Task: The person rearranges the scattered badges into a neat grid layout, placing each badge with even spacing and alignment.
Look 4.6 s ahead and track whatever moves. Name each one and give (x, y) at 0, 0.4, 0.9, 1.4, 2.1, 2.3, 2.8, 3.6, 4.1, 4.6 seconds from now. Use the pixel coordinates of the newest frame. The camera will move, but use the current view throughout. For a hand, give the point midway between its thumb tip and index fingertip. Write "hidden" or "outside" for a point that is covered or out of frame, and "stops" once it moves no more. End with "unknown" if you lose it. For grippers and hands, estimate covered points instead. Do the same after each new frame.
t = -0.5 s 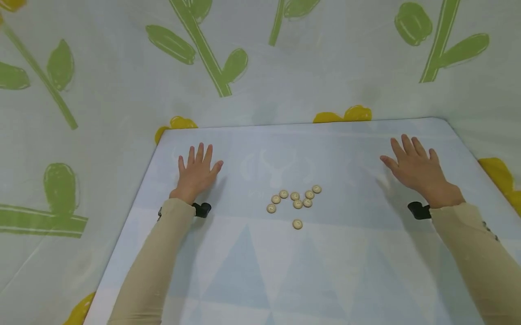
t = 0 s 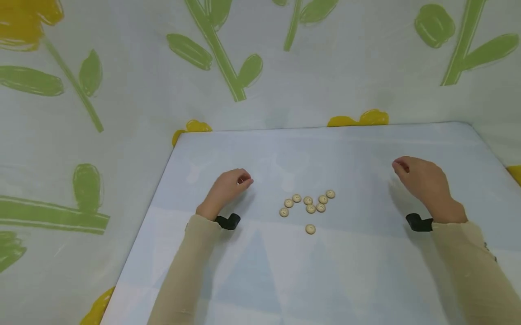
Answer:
round cream badge: (288, 203) (288, 203) (288, 203) (288, 203) (288, 203) (287, 203) (288, 203) (292, 197) (296, 190) (300, 186)
left hand: (249, 182) (275, 205) (282, 212) (280, 214) (281, 213) (281, 213) (282, 212) stops
right hand: (394, 166) (355, 173) (333, 168) (318, 167) (285, 200) (283, 203) (285, 204) (290, 198) (294, 191) (298, 188)

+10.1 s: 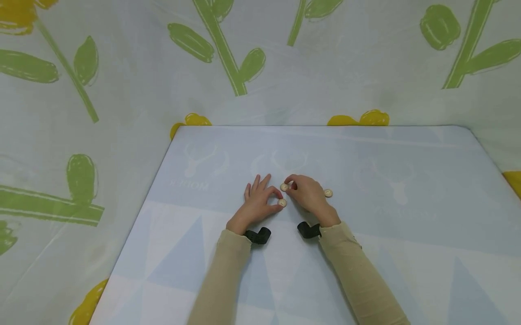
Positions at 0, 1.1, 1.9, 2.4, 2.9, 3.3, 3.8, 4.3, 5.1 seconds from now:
round cream badge: hidden (298, 196) (298, 196) (298, 197) (297, 194) (297, 192) (299, 189) (298, 187) (298, 181)
right hand: (284, 188) (293, 182) (295, 193) (295, 198) (294, 195) (296, 194) (297, 189) (297, 187) (297, 182)

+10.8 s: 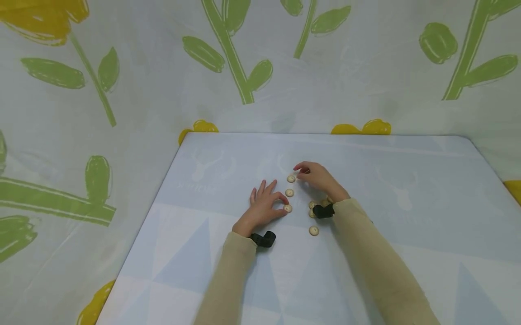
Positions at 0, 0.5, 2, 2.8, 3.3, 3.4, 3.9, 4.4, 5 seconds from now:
round cream badge: (313, 205) (313, 205) (313, 205) (313, 205) (315, 205) (315, 205) (314, 204) (313, 197) (317, 191)
right hand: (294, 174) (301, 174) (313, 193) (311, 207) (313, 205) (314, 206) (312, 205) (312, 198) (315, 191)

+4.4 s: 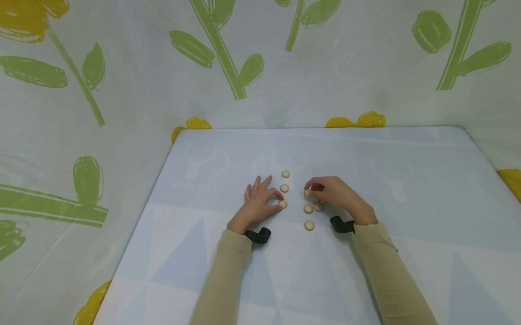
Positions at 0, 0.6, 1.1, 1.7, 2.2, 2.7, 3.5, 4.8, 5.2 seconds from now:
round cream badge: (308, 192) (311, 186) (317, 180) (315, 182) (311, 182) (306, 179) (304, 178) stops
right hand: (306, 194) (309, 186) (316, 181) (313, 182) (310, 182) (306, 179) (303, 180) stops

